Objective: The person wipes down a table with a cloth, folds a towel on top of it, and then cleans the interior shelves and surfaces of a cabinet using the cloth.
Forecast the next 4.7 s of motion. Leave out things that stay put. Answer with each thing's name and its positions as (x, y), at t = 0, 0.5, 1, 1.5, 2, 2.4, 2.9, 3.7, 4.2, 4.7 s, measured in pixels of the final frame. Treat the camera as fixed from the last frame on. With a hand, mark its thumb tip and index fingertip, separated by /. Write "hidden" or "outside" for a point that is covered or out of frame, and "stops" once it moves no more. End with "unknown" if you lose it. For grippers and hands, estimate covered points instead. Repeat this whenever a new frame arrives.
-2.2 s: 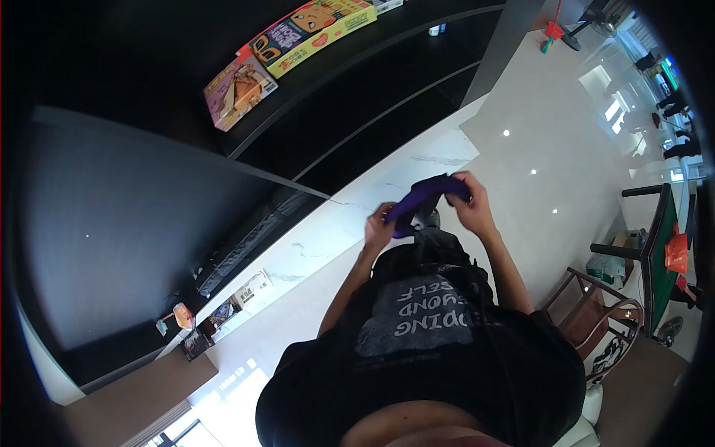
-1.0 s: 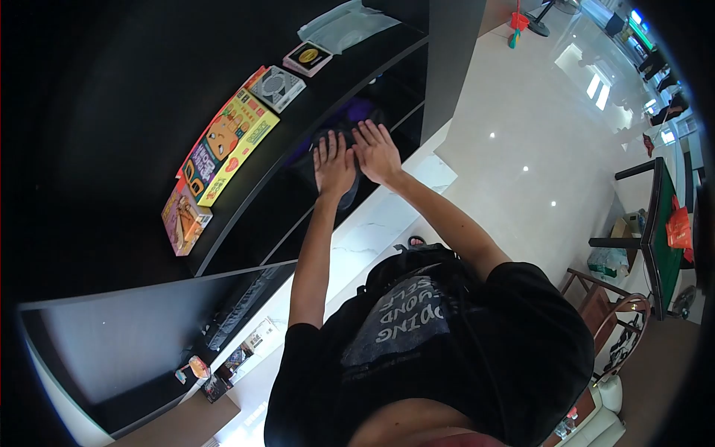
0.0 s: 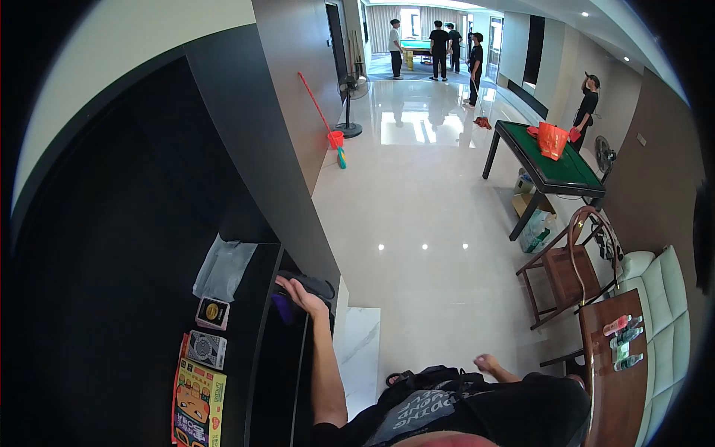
gray and purple cloth: (299, 294) (301, 292) (301, 291) (303, 280) (277, 298) (257, 421) (252, 416) (247, 362) (247, 361) (254, 383)
left hand: (291, 279)/(274, 276) (304, 282)/(276, 277) (296, 279)/(278, 289) (269, 277)/(269, 271) (224, 326)/(223, 302) outside outside/(196, 432) (262, 315)/(246, 312) (273, 351)/(249, 347) (277, 372)/(267, 372)
right hand: (473, 361)/(476, 361) (475, 358)/(478, 362) (470, 357)/(472, 358) (466, 354)/(466, 355) (464, 351)/(464, 351) (358, 320)/(355, 320) (358, 365)/(356, 367) (429, 316)/(422, 319) (445, 326)/(440, 328) (328, 323)/(320, 318)

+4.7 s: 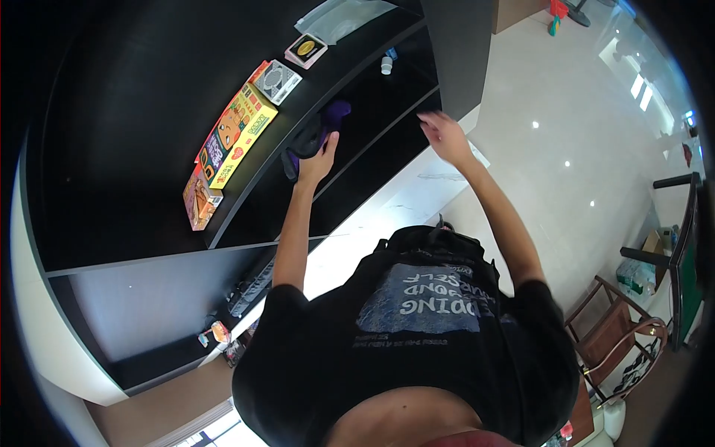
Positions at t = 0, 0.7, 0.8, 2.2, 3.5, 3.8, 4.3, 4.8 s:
gray and purple cloth: (312, 136) (315, 146) (316, 145) (354, 122) (356, 125) (320, 166) (305, 178) (303, 177)
left hand: (340, 137)/(334, 133) (326, 157)/(322, 152) (326, 157)/(322, 153) (345, 125)/(328, 114) (346, 130)/(332, 119) (319, 170)/(299, 160) (231, 414)/(162, 263) (296, 317)/(376, 264)
right hand: (425, 128)/(422, 117) (381, 71)/(378, 67) (383, 73)/(382, 70) (348, 136)/(345, 110) (351, 140)/(348, 114) (317, 172)/(313, 149) stops

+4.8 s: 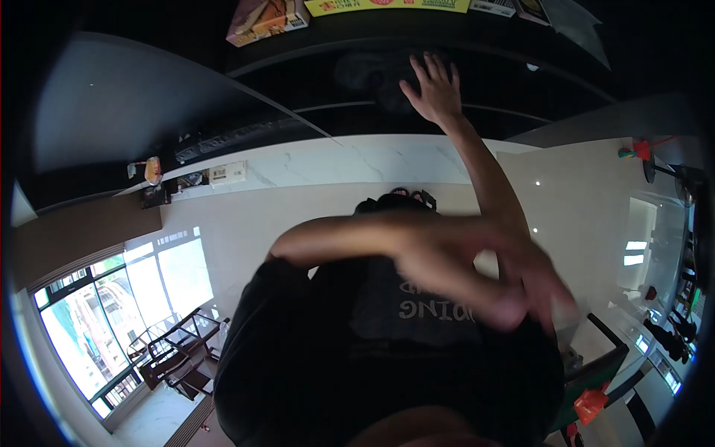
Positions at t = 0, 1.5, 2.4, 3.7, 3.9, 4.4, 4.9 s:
gray and purple cloth: (382, 76) (430, 91) (411, 213) (435, 236) (530, 190) hidden hidden
left hand: (499, 340)/(562, 310) (428, 87)/(421, 59) (389, 221)/(377, 198) (409, 228)/(402, 207) (489, 197)/(498, 159) unknown
right hand: (403, 83)/(414, 57) (451, 111)/(451, 88) (448, 211)/(461, 190) (459, 241)/(477, 192) (553, 218)/(541, 172) unknown

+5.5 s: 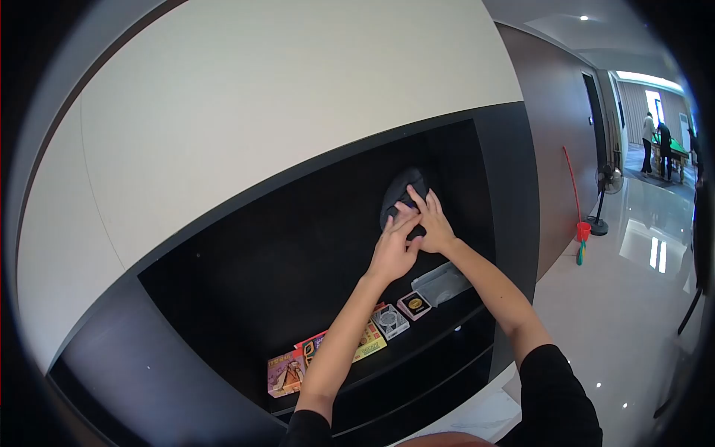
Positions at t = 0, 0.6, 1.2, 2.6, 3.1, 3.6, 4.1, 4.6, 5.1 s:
gray and purple cloth: (406, 199) (308, 228) (329, 257) (379, 203) (358, 205) (245, 290) (358, 190) (458, 211) (466, 235)
left hand: (418, 237)/(419, 211) (384, 442)/(336, 190) (386, 271)/(380, 230) (409, 216)/(396, 191) (379, 227)/(361, 199) (255, 307)/(230, 290) (390, 420)/(368, 391) (401, 434)/(396, 418) (417, 438)/(414, 423)
right hand: (405, 235)/(399, 203) (314, 255)/(291, 229) (349, 276)/(324, 263) (391, 233)/(380, 205) (360, 243)/(350, 212) (256, 322)/(237, 299) (372, 202)/(354, 187) (464, 220)/(455, 207) (479, 241)/(467, 227)

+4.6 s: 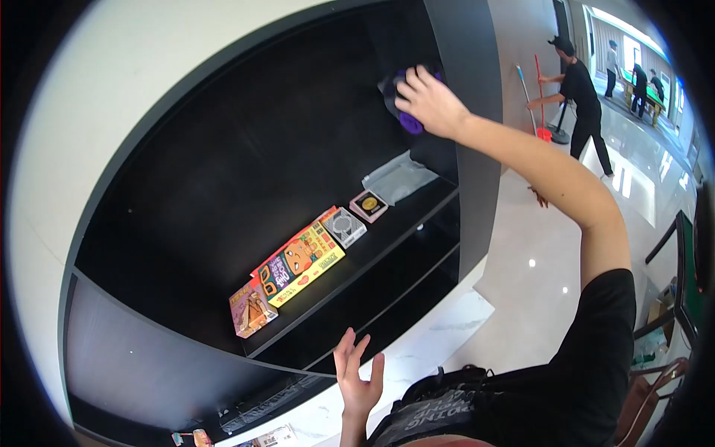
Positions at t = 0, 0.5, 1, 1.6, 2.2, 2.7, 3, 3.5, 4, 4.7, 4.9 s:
gray and purple cloth: (409, 99) (420, 124) (419, 94) (392, 46) (373, 52) (185, 157) (131, 229) (129, 247) (127, 269) (136, 256) (150, 265)
left hand: (379, 356)/(370, 340) (397, 358)/(390, 342) (402, 351)/(397, 335) (412, 357)/(401, 339) (393, 364)/(385, 352) (344, 407)/(331, 400) (312, 446)/(301, 437) unknown
right hand: (416, 109)/(404, 95) (436, 131)/(421, 115) (434, 110)/(417, 97) (403, 58)/(385, 43) (384, 64)/(361, 42) (183, 166)/(170, 141) (121, 242)/(122, 214) (145, 305)/(144, 282) (137, 285)/(136, 261) (124, 261)/(126, 252) (138, 267)/(145, 253)

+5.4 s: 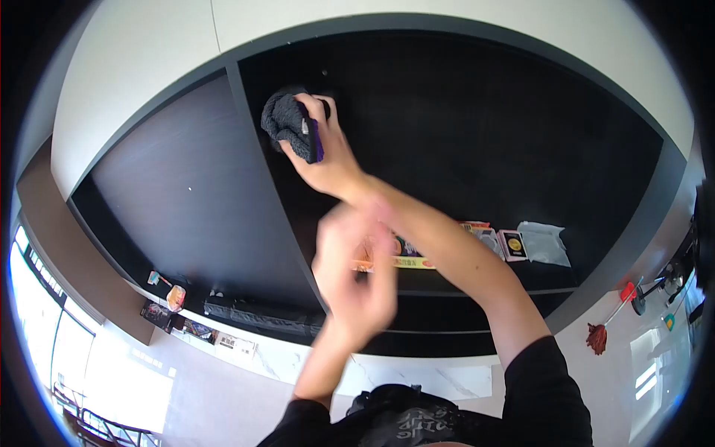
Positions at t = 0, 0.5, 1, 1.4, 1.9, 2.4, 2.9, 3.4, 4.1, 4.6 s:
gray and purple cloth: (293, 123) (463, 91) (580, 145) (434, 118) (304, 120) (597, 252) (613, 258) (663, 183) (685, 164) (662, 201)
left hand: (386, 234)/(381, 207) (521, 125)/(505, 77) (595, 193)/(605, 167) (474, 163)/(474, 120) (298, 322)/(292, 312) (444, 343)/(445, 331) (533, 382)/(539, 372) (540, 353)/(546, 343) (689, 182)/(688, 164) (665, 222)/(669, 210)
right hand: (281, 142)/(294, 98) (460, 97)/(477, 69) (567, 151)/(586, 140) (421, 133)/(443, 112) (293, 125)/(317, 103) (565, 282)/(615, 255) (598, 273)/(623, 259) (648, 195)/(673, 187) (672, 174)/(678, 163) (649, 222)/(656, 205)

